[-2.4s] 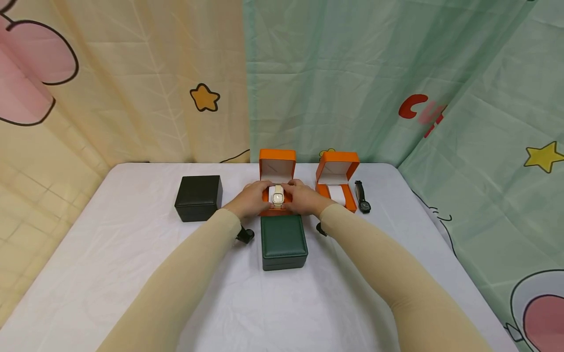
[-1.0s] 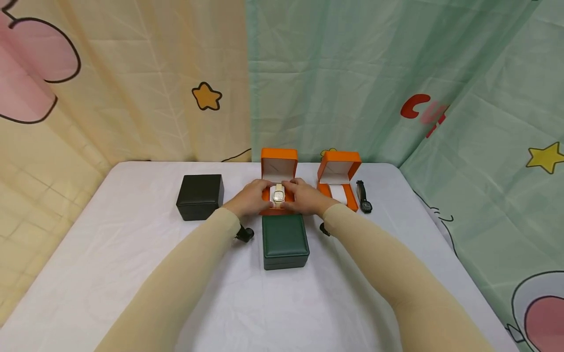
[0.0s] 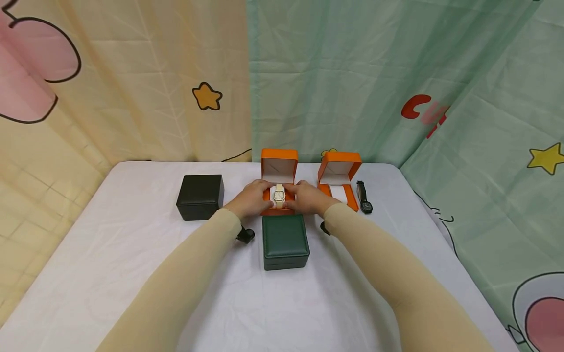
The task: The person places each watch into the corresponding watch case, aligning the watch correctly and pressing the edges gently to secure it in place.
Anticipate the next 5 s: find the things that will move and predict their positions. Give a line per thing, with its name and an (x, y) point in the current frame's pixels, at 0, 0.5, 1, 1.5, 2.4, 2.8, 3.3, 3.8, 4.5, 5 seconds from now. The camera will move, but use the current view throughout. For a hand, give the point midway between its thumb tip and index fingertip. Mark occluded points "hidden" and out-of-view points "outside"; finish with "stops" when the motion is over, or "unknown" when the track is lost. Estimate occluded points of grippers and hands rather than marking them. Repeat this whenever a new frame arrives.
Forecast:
orange watch box: (279, 181) (279, 181) (277, 181) (277, 182) (278, 187) (278, 190) stops
left hand: (272, 193) (270, 191) (256, 148) (263, 153) (266, 170) (266, 178) (265, 188) (264, 197) (269, 188) (282, 185)
right hand: (280, 194) (283, 190) (288, 147) (286, 150) (287, 168) (287, 177) (287, 188) (288, 197) (326, 187) (363, 198)

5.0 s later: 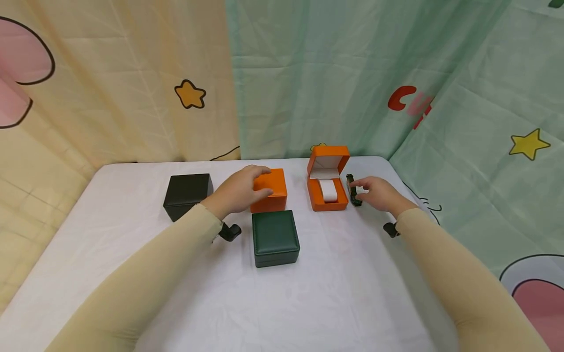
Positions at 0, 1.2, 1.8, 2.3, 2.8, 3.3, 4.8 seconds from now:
left hand: (270, 182) (324, 188) stops

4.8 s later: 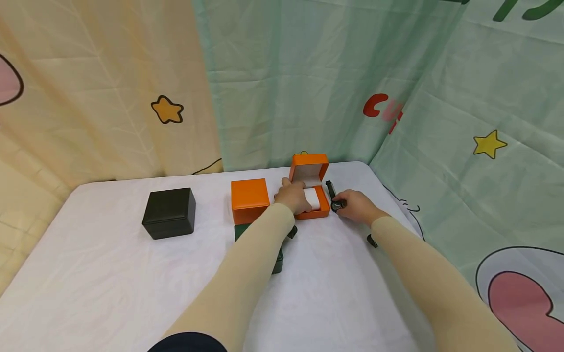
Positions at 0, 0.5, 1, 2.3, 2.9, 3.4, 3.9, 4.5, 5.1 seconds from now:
black wristwatch: (337, 204) (337, 204) (338, 204) (341, 196) (309, 191) (282, 194) (273, 196) (272, 194) (268, 196)
white watch cushion: (311, 198) (311, 196) (312, 194) (307, 194) (281, 194) (264, 198) (260, 200) stops
left hand: (307, 198) (308, 196) (309, 194) (305, 196) (278, 196) (260, 202) stops
right hand: (335, 207) (335, 207) (335, 208) (340, 199) (309, 194) (281, 195) (273, 197) (270, 194) (264, 197)

